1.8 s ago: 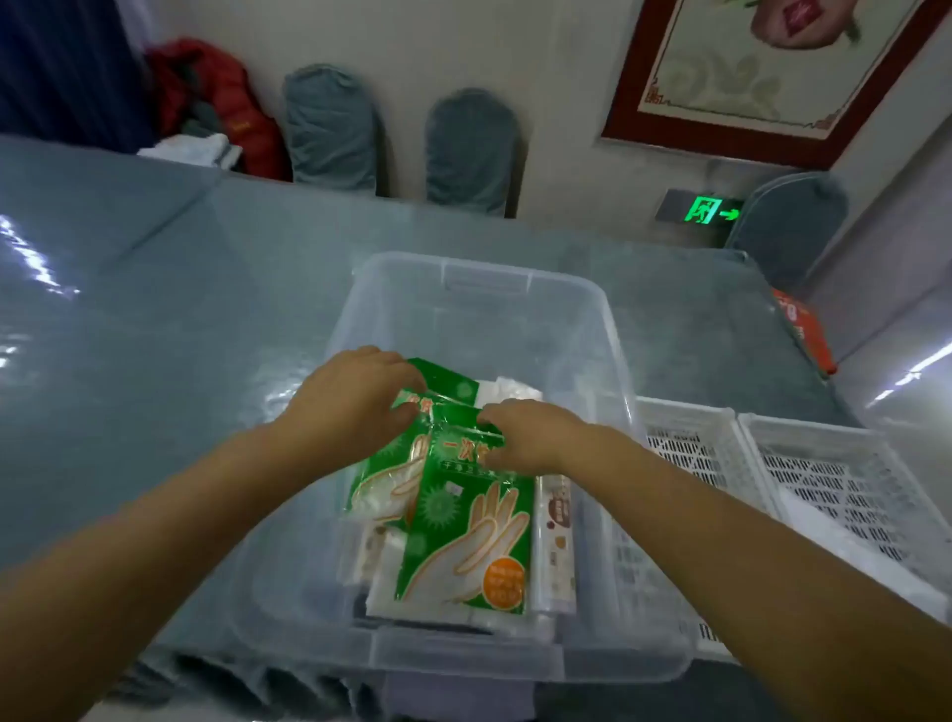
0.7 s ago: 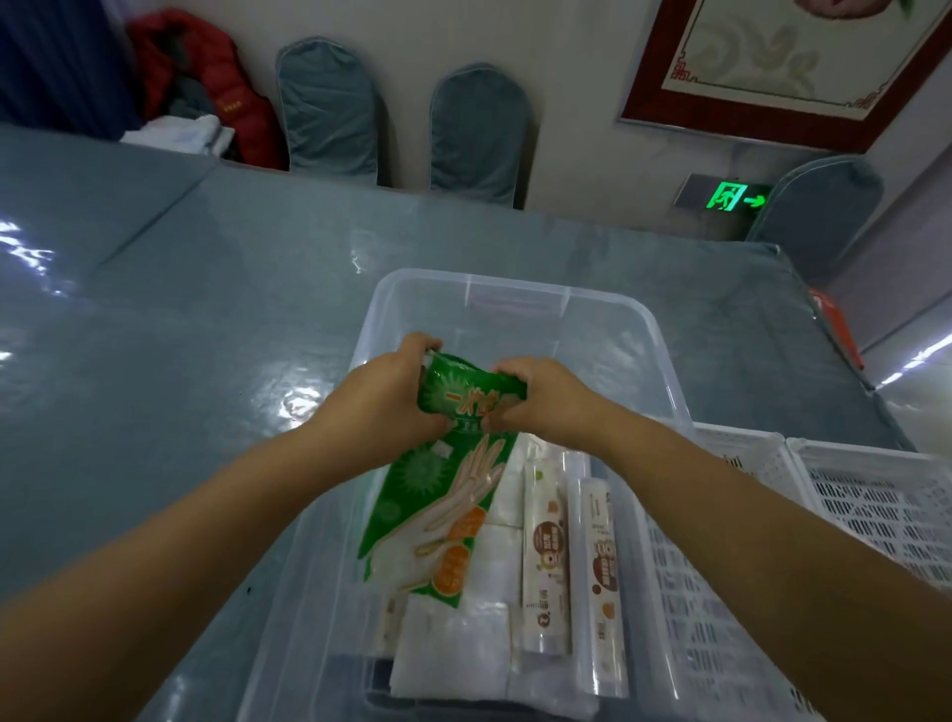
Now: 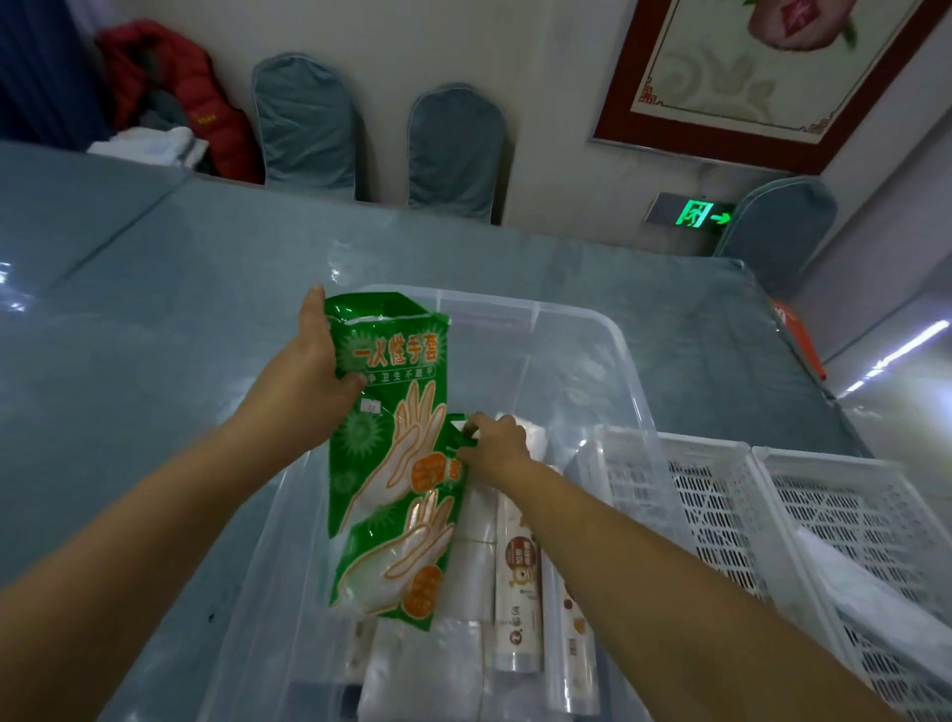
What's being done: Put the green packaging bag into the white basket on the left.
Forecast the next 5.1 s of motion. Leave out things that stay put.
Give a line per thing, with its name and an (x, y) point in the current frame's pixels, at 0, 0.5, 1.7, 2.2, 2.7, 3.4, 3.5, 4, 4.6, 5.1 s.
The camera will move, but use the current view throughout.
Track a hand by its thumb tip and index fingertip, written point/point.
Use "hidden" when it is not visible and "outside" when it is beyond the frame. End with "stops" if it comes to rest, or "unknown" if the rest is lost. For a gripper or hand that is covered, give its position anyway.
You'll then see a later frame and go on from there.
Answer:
green disposable glove pack: (387, 409) (456, 422) (835, 448) (707, 515) (703, 523) (688, 521) (689, 512) (691, 522) stops
green disposable glove pack: (405, 536) (546, 429) outside (732, 468) (704, 459) (671, 450) (671, 446) (676, 448) (690, 458) (690, 458)
left hand: (360, 373)/(317, 282) (431, 381)/(392, 280) (780, 394)/(765, 380) (688, 487)/(655, 437) (700, 511)/(660, 459) (734, 565)/(702, 482) (733, 547)/(710, 472) (708, 480)/(670, 437) (747, 463)/(725, 437) (549, 481)/(542, 460)
right hand: (458, 447)/(464, 429) (533, 376)/(524, 377) (826, 458)/(846, 440) (716, 500)/(689, 465) (708, 446)/(696, 454) (685, 434)/(669, 442) (685, 429)/(669, 434) (702, 482)/(693, 440) (757, 444)/(741, 442) (689, 445)/(674, 452)

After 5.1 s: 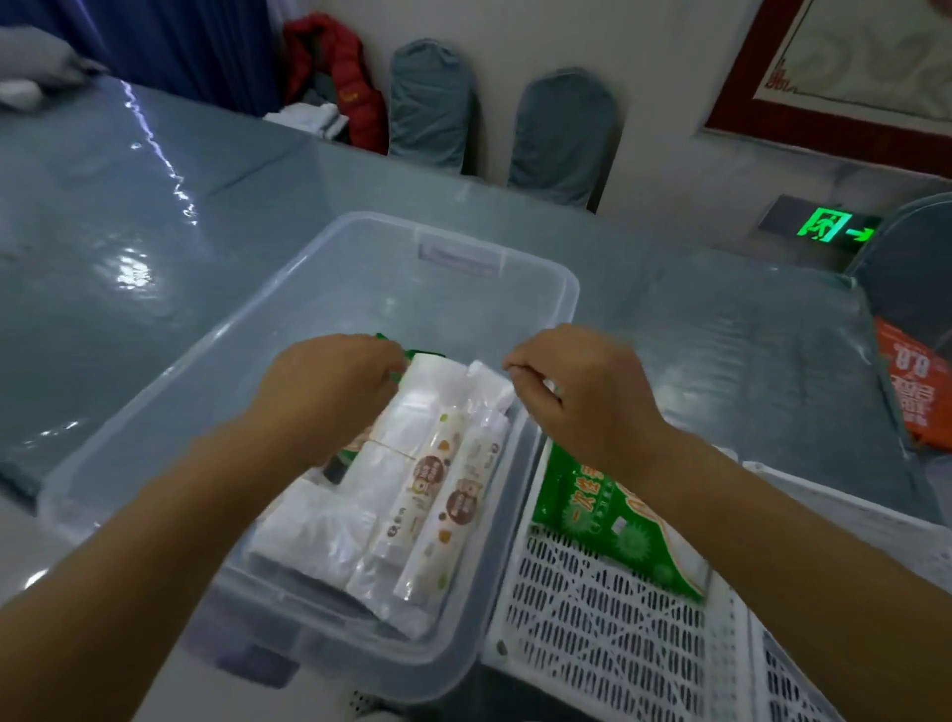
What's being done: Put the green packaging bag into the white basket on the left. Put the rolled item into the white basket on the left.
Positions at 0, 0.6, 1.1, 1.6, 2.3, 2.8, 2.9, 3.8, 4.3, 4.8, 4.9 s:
white roll with brown printed label: (421, 484) (421, 484) (408, 521) (392, 454) (537, 345) (698, 510) (678, 550) (609, 684) stops
white roll with brown printed label: (457, 509) (457, 509) (457, 509) (457, 509) (444, 535) (418, 362) (457, 344) (652, 616) (594, 612) (603, 617) (605, 618)
left hand: (394, 368)/(407, 357) (275, 395)/(304, 375) (300, 401)/(321, 389) (294, 420)/(312, 409) (471, 485)/(470, 439) (387, 276)/(372, 287) (399, 250)/(386, 267) (655, 630)/(633, 573) (564, 649)/(581, 614) (635, 684)/(661, 645) (625, 643)/(655, 600)
right hand: (520, 359)/(512, 368) (426, 415)/(444, 400) (397, 447)/(418, 423) (374, 430)/(385, 379) (547, 381)/(600, 344) (774, 564)/(805, 550) (756, 593)/(792, 576) (735, 678)/(741, 659) (641, 640)/(631, 590) (668, 629)/(659, 626) (668, 589)/(657, 585)

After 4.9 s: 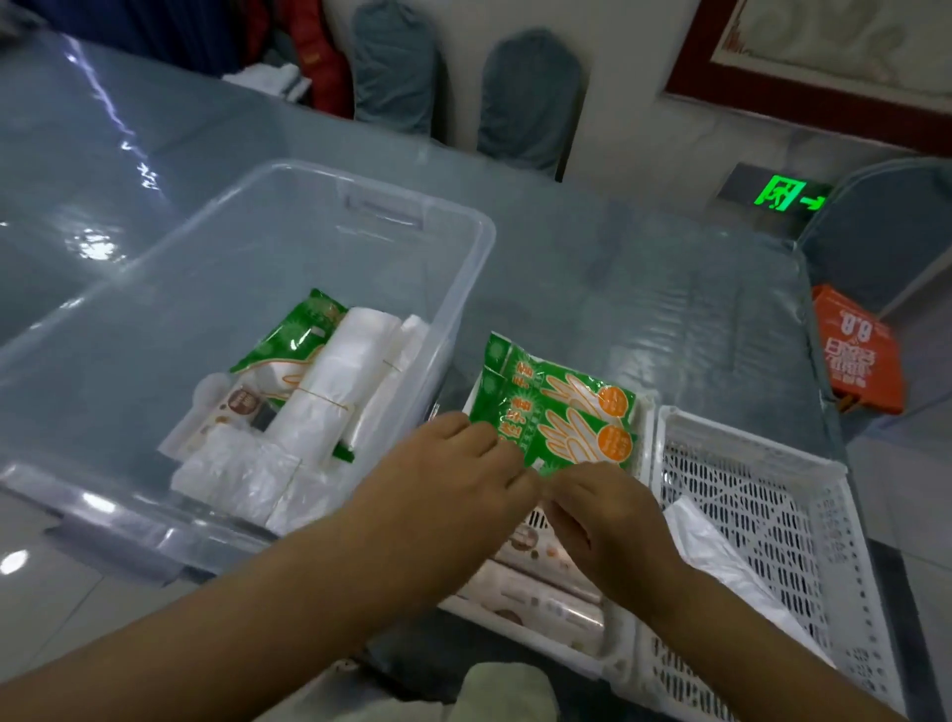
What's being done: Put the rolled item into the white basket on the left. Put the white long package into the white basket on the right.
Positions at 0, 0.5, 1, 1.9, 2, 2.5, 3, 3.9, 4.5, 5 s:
plain plastic film roll: (347, 413) (347, 413) (365, 413) (522, 464) (528, 480) (519, 499) stops
long white banded bag bundle: (327, 393) (327, 393) (327, 393) (327, 393) (327, 393) (327, 393) (327, 393) (327, 393) (317, 390) (344, 313)
left hand: (483, 531)/(511, 494) (335, 410)/(341, 395) (396, 438)/(377, 434) (503, 418)/(517, 382) (493, 393)/(504, 370) (437, 350)/(452, 341) (338, 336)/(355, 324) (146, 304)/(178, 295) (155, 315)/(187, 306) (217, 316)/(235, 307)
right hand: (540, 493)/(536, 493) (417, 338)/(412, 337) (404, 349)/(404, 348) (557, 513)/(557, 444) (549, 520)/(549, 459) (538, 513)/(531, 470) (565, 415)/(552, 396) (314, 366)/(361, 335) (300, 387)/(346, 387) (326, 308)/(346, 295)

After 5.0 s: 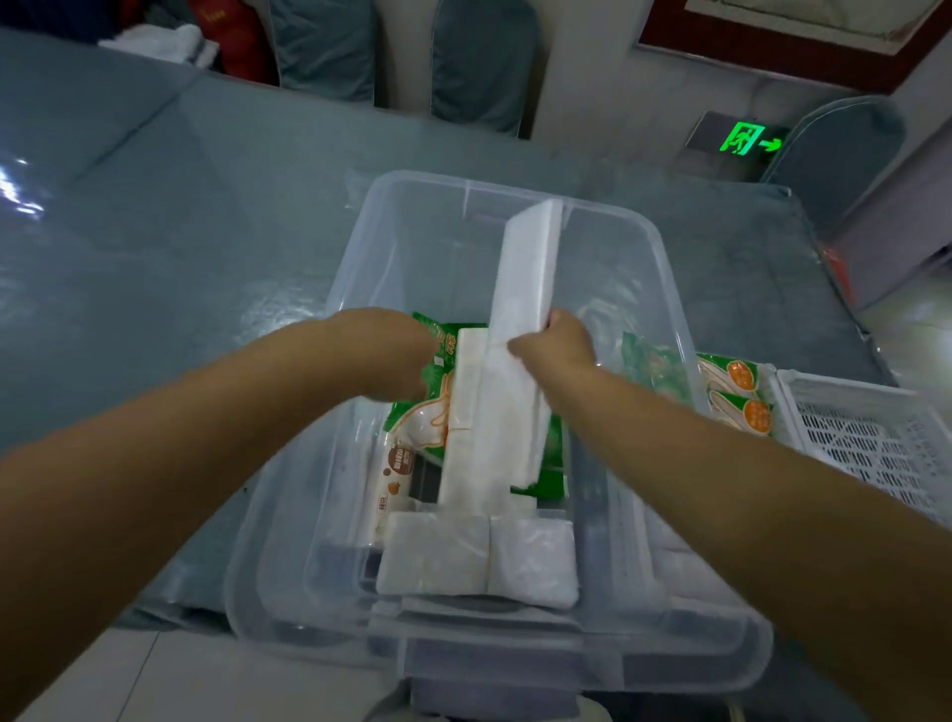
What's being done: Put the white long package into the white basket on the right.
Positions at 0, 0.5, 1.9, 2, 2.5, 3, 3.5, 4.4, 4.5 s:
long white banded bag bundle: (519, 345) (593, 314) (883, 226) outside outside outside (942, 472) (930, 466) (934, 467)
long white banded bag bundle: (466, 424) (484, 428) (762, 205) (867, 213) outside outside (915, 490) stops
loose folded white plastic bags: (887, 521) (887, 521) (887, 521) (887, 521) (887, 521) (887, 521) (887, 521) (925, 556) (931, 558)
left hand: (424, 382)/(420, 364) (497, 425)/(465, 405) (759, 181)/(754, 176) (865, 185)/(847, 178) outside outside (944, 470)/(888, 449) (920, 470)/(856, 436) (921, 470)/(860, 437)
right hand: (510, 345)/(522, 326) (590, 316)/(613, 313) (880, 200)/(903, 212) outside outside outside (946, 458)/(940, 465) (910, 530)/(920, 519) (911, 528)/(927, 521)

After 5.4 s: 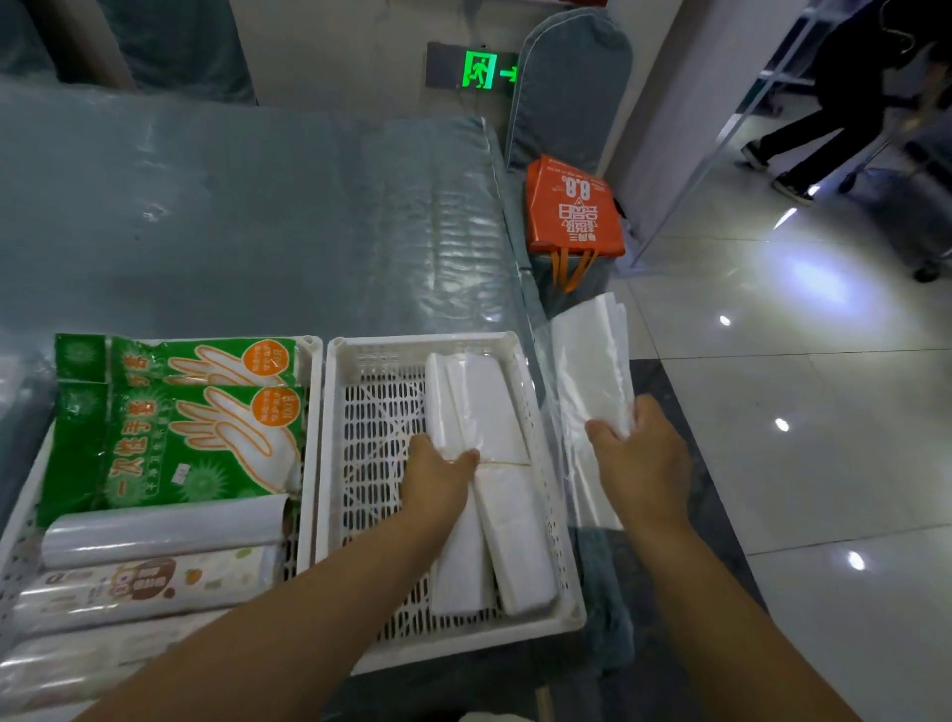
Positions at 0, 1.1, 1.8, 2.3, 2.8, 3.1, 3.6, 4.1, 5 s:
long white banded bag bundle: (503, 473) (509, 466) (500, 473) (493, 450) stops
loose folded white plastic bags: (595, 409) (595, 400) (552, 407) (483, 451) (489, 455) (439, 435) stops
left hand: (472, 449)/(446, 446) (500, 480)/(498, 482) (470, 463)/(461, 430) (477, 461)/(468, 451) (473, 462)/(467, 447) (356, 442)/(361, 426) outside outside outside
right hand: (594, 421)/(613, 428) (594, 409)/(611, 414) (549, 422)/(566, 423) (483, 465)/(505, 457) (503, 470)/(502, 445) (398, 436)/(390, 422) outside outside outside

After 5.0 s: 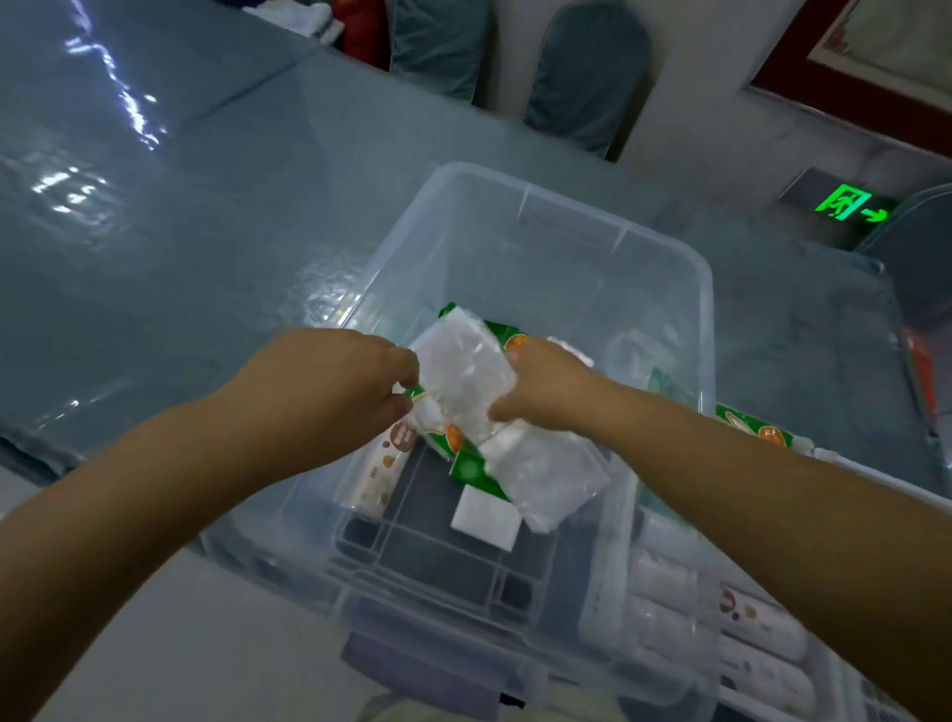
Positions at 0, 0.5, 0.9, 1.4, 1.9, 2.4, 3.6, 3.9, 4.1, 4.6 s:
crinkled translucent bag bundle: (506, 421) (741, 336) (769, 385) (806, 428) outside outside outside stops
small white banded bag bundle: (568, 357) (568, 357) (603, 429) (740, 362) outside outside outside (930, 639) stops
left hand: (421, 387)/(431, 371) (525, 433)/(516, 416) (550, 435)/(536, 418) (617, 340)/(614, 324) outside (900, 563)/(880, 536) (899, 677)/(916, 600) outside outside outside
right hand: (488, 415)/(497, 395) (739, 320)/(759, 309) (778, 362)/(788, 347) (797, 400)/(797, 391) outside (905, 622)/(921, 606) outside outside outside outside

